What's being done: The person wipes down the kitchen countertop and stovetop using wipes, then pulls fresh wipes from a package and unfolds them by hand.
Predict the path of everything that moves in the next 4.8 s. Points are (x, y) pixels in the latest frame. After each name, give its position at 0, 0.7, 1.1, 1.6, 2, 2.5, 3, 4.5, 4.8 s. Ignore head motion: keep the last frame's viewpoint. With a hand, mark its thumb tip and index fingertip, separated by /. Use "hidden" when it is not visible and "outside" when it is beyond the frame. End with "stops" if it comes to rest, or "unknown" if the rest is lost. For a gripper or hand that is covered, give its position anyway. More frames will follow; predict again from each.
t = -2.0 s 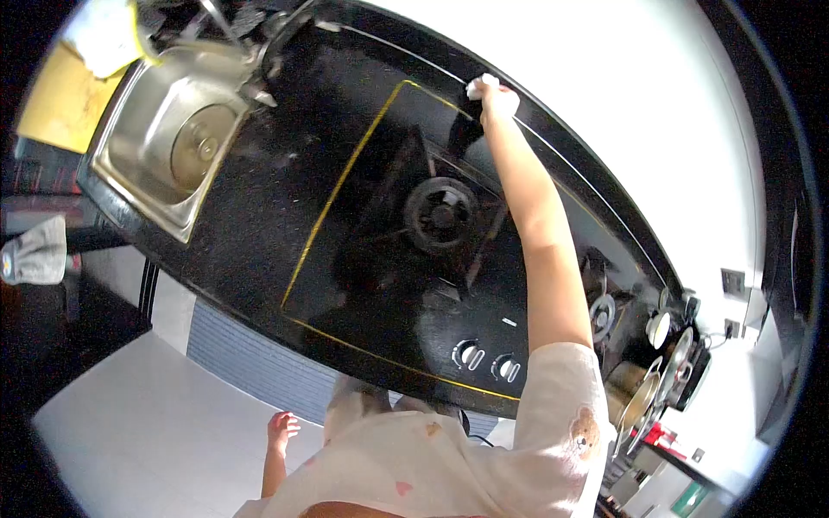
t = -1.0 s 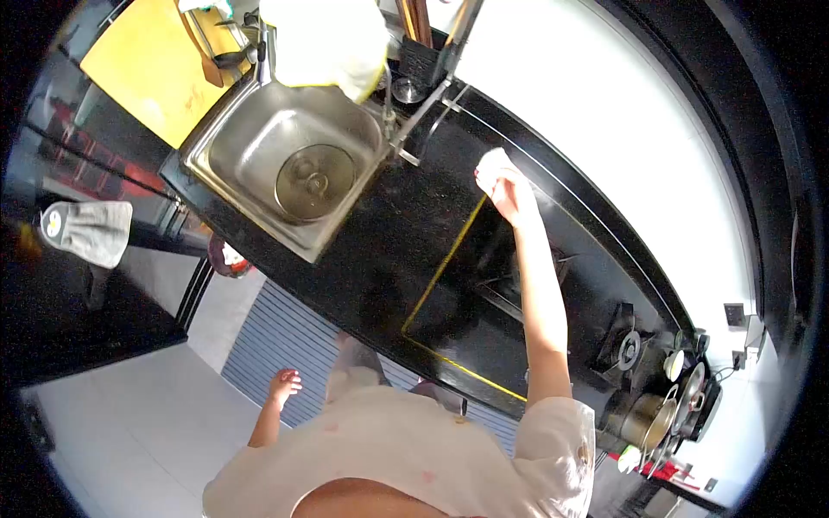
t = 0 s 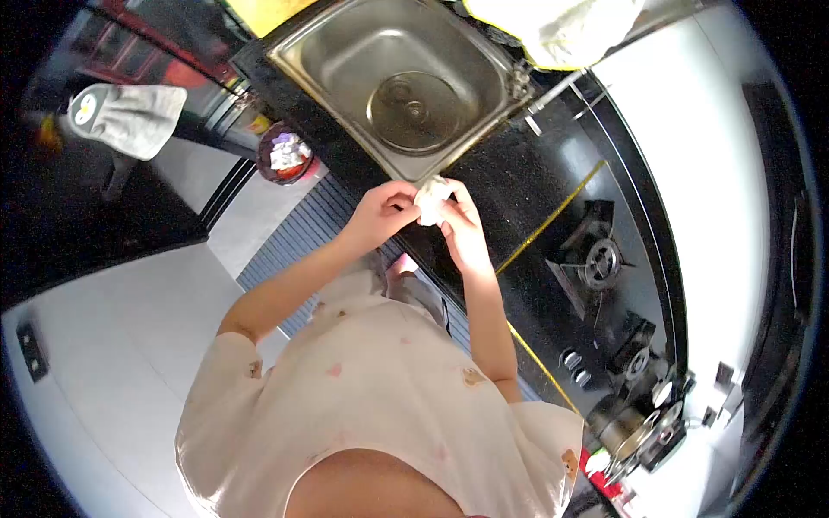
crumpled white wipe: (431, 199) (407, 115) (433, 105) (501, 158) (507, 169) (501, 165) (508, 179) hidden hidden
left hand: (419, 212)/(420, 198) (380, 119)/(390, 100) (411, 109)/(412, 94) (491, 156)/(510, 140) (501, 147)/(510, 152) (493, 148)/(502, 158) (495, 173)/(507, 167) (408, 135)/(414, 134) (403, 148)/(409, 146)
right hand: (439, 201)/(436, 183) (413, 130)/(426, 116) (427, 122)/(455, 110) (504, 176)/(502, 165) (520, 186)/(524, 177) (501, 175)/(518, 168) (499, 183)/(502, 172) (588, 101)/(585, 94) (555, 119)/(557, 112)

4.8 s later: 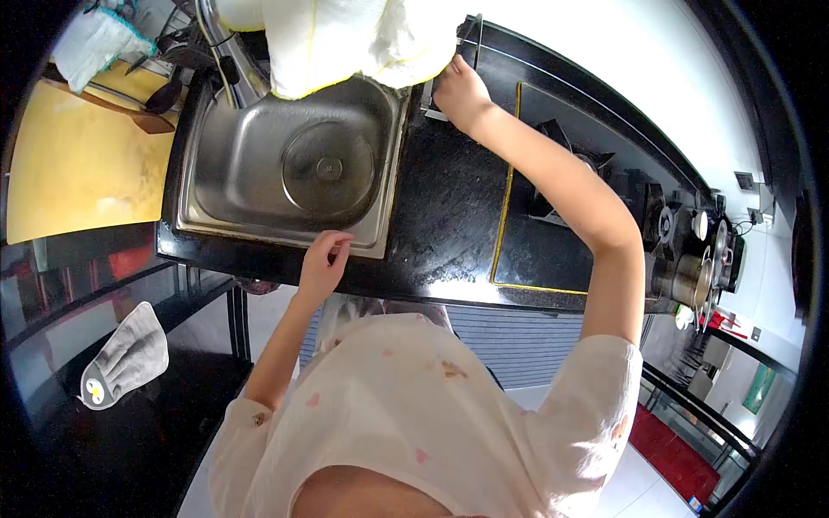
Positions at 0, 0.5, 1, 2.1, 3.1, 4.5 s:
left hand: (345, 243)/(348, 237) (350, 239)/(352, 232) (414, 114)/(427, 97) (411, 117)/(425, 99) (417, 110)/(422, 100) (417, 110)/(425, 99)
right hand: (451, 101)/(447, 91) (445, 134)/(447, 125) (436, 116)/(440, 105) (439, 123)/(445, 117) (439, 129)/(447, 123) (431, 114)/(431, 108)

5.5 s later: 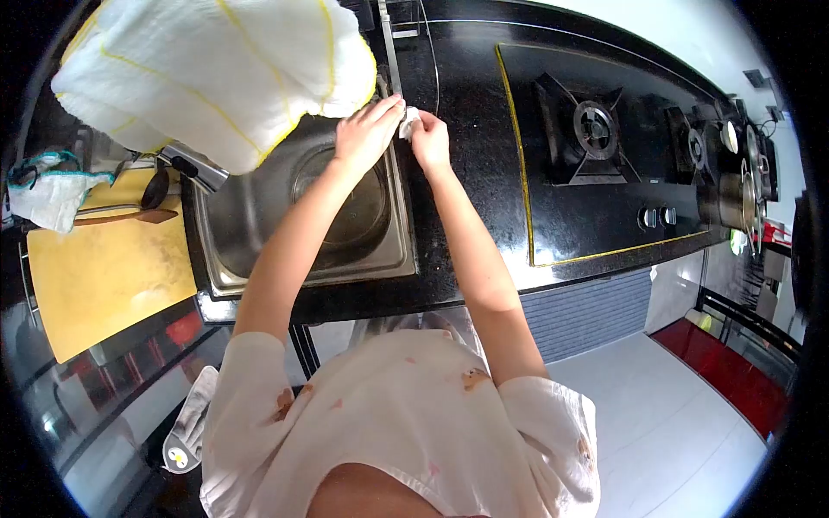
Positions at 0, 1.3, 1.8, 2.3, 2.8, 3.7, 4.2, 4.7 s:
crumpled white wipe: (409, 123) (430, 128) (420, 122) (420, 121) (423, 134) (419, 130) (420, 56) (404, 37)
right hand: (415, 120)/(408, 116) (430, 141)/(437, 123) (426, 130)/(432, 124) (427, 129)/(434, 114) (428, 146)/(434, 124) (425, 136)/(428, 112) (430, 53)/(419, 38) (401, 49)/(394, 36)

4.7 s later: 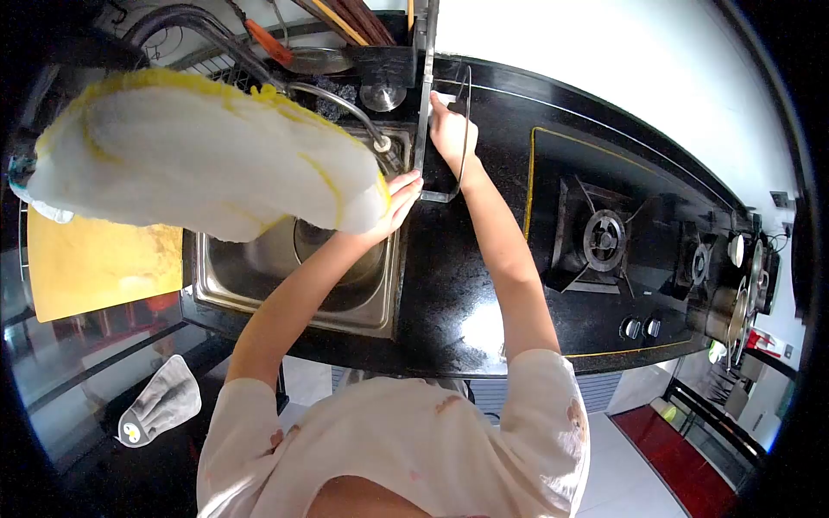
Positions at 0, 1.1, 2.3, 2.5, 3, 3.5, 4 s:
right hand: (437, 113)/(433, 95) (437, 117)/(432, 96) (442, 117)/(439, 99) (444, 119)/(446, 100) (453, 108)/(458, 102) (449, 119)/(456, 93) (455, 122)/(453, 94)

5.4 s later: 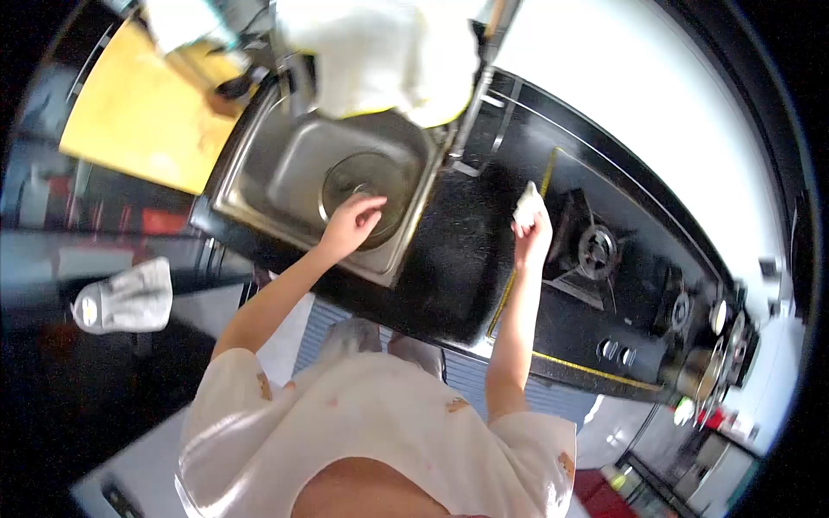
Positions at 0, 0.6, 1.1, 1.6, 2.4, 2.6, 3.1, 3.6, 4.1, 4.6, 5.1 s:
crumpled white wipe: (527, 206) (346, 281) (267, 276) (267, 276) hidden hidden hidden hidden hidden hidden hidden
left hand: (376, 214)/(382, 202) (271, 373)/(271, 367) (242, 372)/(243, 367) (89, 410)/(66, 398) outside outside unknown
right hand: (535, 209)/(532, 192) (265, 320)/(263, 309) (265, 329)/(271, 322) (348, 359)/(357, 354) (461, 428)/(464, 421) (474, 432)/(476, 427) (536, 423)/(536, 420) (559, 447)/(554, 450) (637, 448)/(632, 447) (683, 434)/(678, 434) (696, 403)/(697, 402)

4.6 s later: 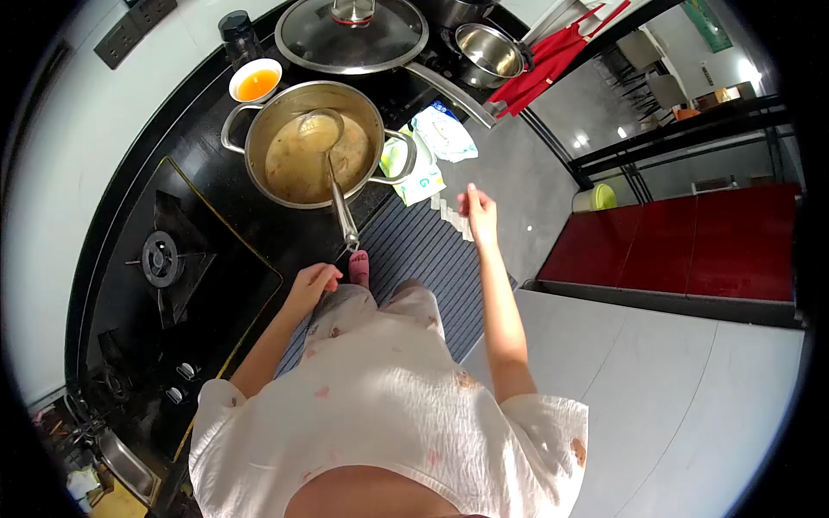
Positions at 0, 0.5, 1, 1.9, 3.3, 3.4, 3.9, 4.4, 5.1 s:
left hand: (332, 269)/(338, 279) (343, 265)/(347, 266) (423, 180)/(411, 157) (413, 179)/(400, 154) (412, 198)/(398, 177) (413, 222)/(396, 206) (362, 344)/(363, 345) (406, 272)/(409, 278) (478, 285)/(482, 291)
right hand: (466, 188)/(460, 200) (425, 127)/(426, 124) (424, 135)/(428, 130) (418, 129)/(410, 129) (409, 142)/(404, 136) (410, 140)/(405, 136) (486, 194)/(481, 204) (601, 31)/(598, 41) (598, 9)/(598, 14)

